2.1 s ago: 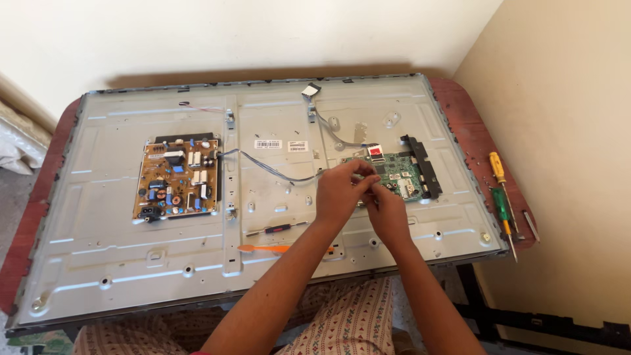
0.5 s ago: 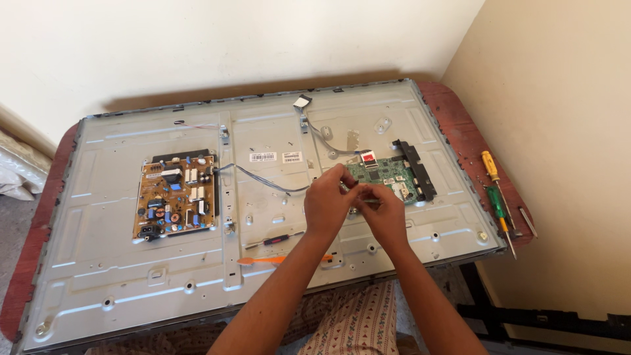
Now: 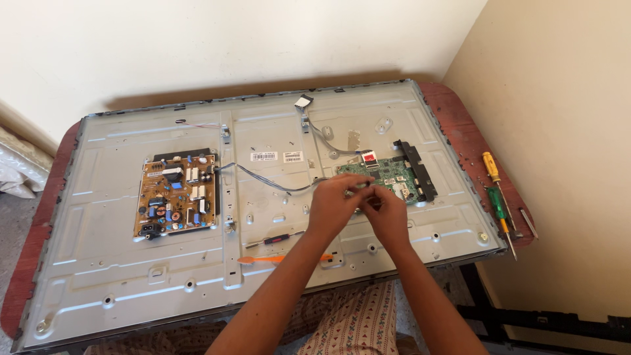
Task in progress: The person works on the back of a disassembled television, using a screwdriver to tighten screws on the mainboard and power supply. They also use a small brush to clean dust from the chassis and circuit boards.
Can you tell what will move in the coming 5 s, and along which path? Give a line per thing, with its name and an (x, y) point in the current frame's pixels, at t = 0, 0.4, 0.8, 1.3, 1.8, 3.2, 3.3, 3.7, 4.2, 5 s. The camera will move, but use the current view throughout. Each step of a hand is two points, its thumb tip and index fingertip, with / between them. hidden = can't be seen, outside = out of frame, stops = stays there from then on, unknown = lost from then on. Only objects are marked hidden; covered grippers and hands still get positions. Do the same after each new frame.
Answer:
slim screwdriver with yellow grip: hidden hidden hidden hidden hidden hidden hidden (368, 190) (403, 177) (490, 267)
left hand: (369, 191)/(371, 179) (370, 187)/(368, 176) (371, 190)/(365, 176) (371, 187)/(371, 179) (364, 187)/(363, 172) (368, 188)/(369, 181) (370, 188)/(371, 180) (327, 219)/(328, 198) (216, 244)/(215, 235) (353, 274)/(361, 250)
right hand: (359, 201)/(362, 195) (359, 202)/(361, 192) (359, 201)/(362, 194) (357, 204)/(357, 194) (358, 200)/(357, 190) (361, 203)/(360, 199) (361, 202)/(362, 198) (362, 196)/(362, 189) (391, 171)/(389, 169) (477, 258)/(465, 258)

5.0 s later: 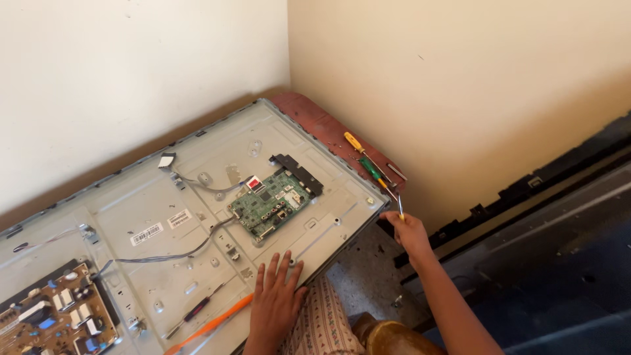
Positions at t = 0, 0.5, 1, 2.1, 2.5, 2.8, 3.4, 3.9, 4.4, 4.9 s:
slim screwdriver with yellow grip: (401, 215) (397, 169) (368, 151) (368, 151) (342, 187) (339, 190) (338, 188) (359, 167) (346, 172) (343, 172)
left hand: (303, 289)/(298, 264) (313, 305)/(306, 283) (317, 315)/(312, 294) (323, 310)/(317, 288) (322, 289)/(316, 272) (321, 284)/(316, 266) stops
right hand: (389, 214)/(382, 219) (385, 167)/(393, 168) (363, 157)/(369, 147) (360, 156)/(366, 152) (332, 194)/(333, 188) (331, 197)/(332, 188) (333, 196)/(334, 184) (350, 171)/(354, 167) (337, 177)/(339, 174) (334, 176)/(335, 172)

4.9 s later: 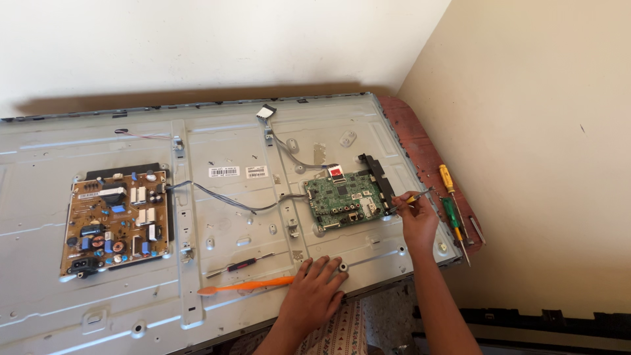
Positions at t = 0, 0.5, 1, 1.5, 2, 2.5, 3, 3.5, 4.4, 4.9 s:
slim screwdriver with yellow grip: (410, 200) (408, 195) (406, 191) (399, 188) (408, 189) (403, 190) (404, 190) (406, 188) (410, 194) (402, 190)
left hand: (341, 295)/(344, 274) (341, 294)/(344, 273) (342, 293)/(344, 273) (344, 292)/(346, 271) (344, 290)/(346, 271) (343, 292)/(345, 271) (344, 291)/(346, 270) (344, 289)/(347, 269) (350, 284)/(352, 266) (342, 293)/(344, 273)
right hand: (399, 200)/(402, 197) (400, 197)/(401, 187) (405, 190)/(401, 180) (392, 191)/(395, 186) (401, 192)/(408, 187) (401, 189)/(402, 182) (397, 189)/(408, 192) (403, 190)/(400, 181) (402, 187)/(398, 186) (393, 193)/(400, 190)

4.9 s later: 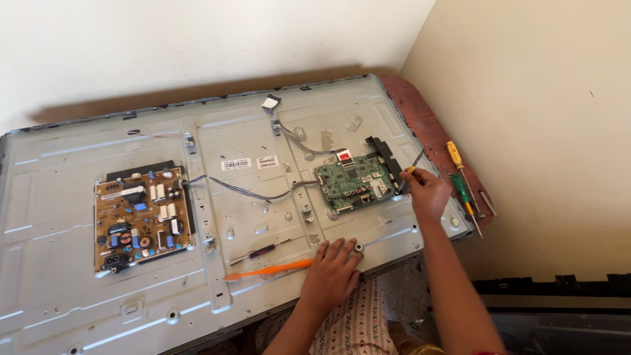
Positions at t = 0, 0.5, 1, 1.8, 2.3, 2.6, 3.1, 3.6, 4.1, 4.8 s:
slim screwdriver with yellow grip: (410, 170) (410, 166) (405, 165) (409, 168) (442, 161) (530, 150) (470, 175) (446, 164) (441, 152) (330, 156)
left hand: (358, 273)/(359, 254) (356, 269)/(358, 252) (357, 269)/(358, 252) (355, 270)/(357, 252) (349, 270)/(351, 251) (343, 276)/(346, 257) (333, 292)/(337, 272) (331, 299)/(335, 278) (343, 297)/(345, 279) (352, 283)/(348, 259)
right hand: (402, 173)/(408, 170) (404, 172)/(404, 160) (400, 169)/(408, 165) (401, 167)/(403, 164) (441, 157)/(442, 157) (515, 147)/(513, 146) (461, 172)/(465, 175) (435, 167)/(439, 161) (428, 149)/(441, 151) (322, 167)/(318, 165)

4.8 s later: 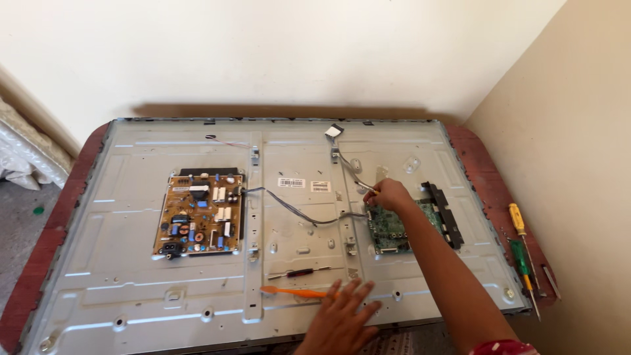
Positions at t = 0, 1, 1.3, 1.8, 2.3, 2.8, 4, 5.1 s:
slim screwdriver with yellow grip: (377, 192) (383, 192) (382, 192) (382, 192) (389, 192) (383, 194) (397, 170) (389, 182)
left hand: (377, 329)/(377, 303) (366, 326)/(362, 294) stops
right hand: (367, 201)/(363, 198) (375, 198)/(375, 195) (374, 197)/(373, 194) (371, 194)/(372, 189) (377, 196)/(380, 192) (373, 196)/(375, 192) (391, 167)/(384, 168) (372, 189)/(377, 182)

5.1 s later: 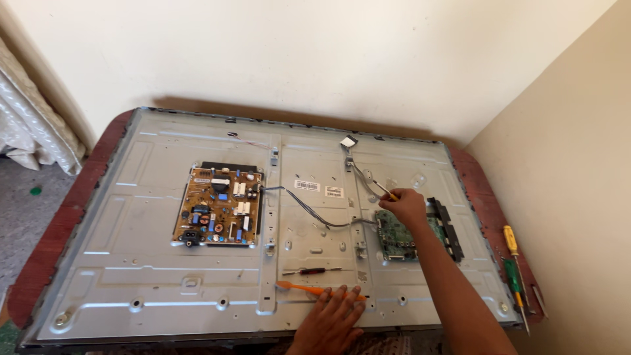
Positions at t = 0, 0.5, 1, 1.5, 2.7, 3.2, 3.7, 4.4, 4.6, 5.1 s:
slim screwdriver with yellow grip: (392, 196) (390, 201) (386, 205) (385, 205) (386, 205) (407, 193) (400, 195) (443, 197) (432, 214) (404, 223)
left hand: (362, 333)/(361, 303) (362, 333)/(360, 303) (361, 334)/(361, 304) (362, 334)/(362, 303) (362, 333)/(362, 302) (369, 312)/(367, 287) (367, 279)/(366, 258) (366, 231)/(370, 225) (362, 213)/(367, 211) (365, 223)/(367, 219)
right hand: (376, 201)/(380, 195) (378, 205)/(379, 201) (376, 208)/(377, 205) (374, 208)/(375, 203) (374, 204)/(377, 201) (392, 189)/(399, 189) (389, 200)/(395, 192) (438, 195)/(426, 203) (433, 209)/(420, 213) (405, 218)/(391, 220)

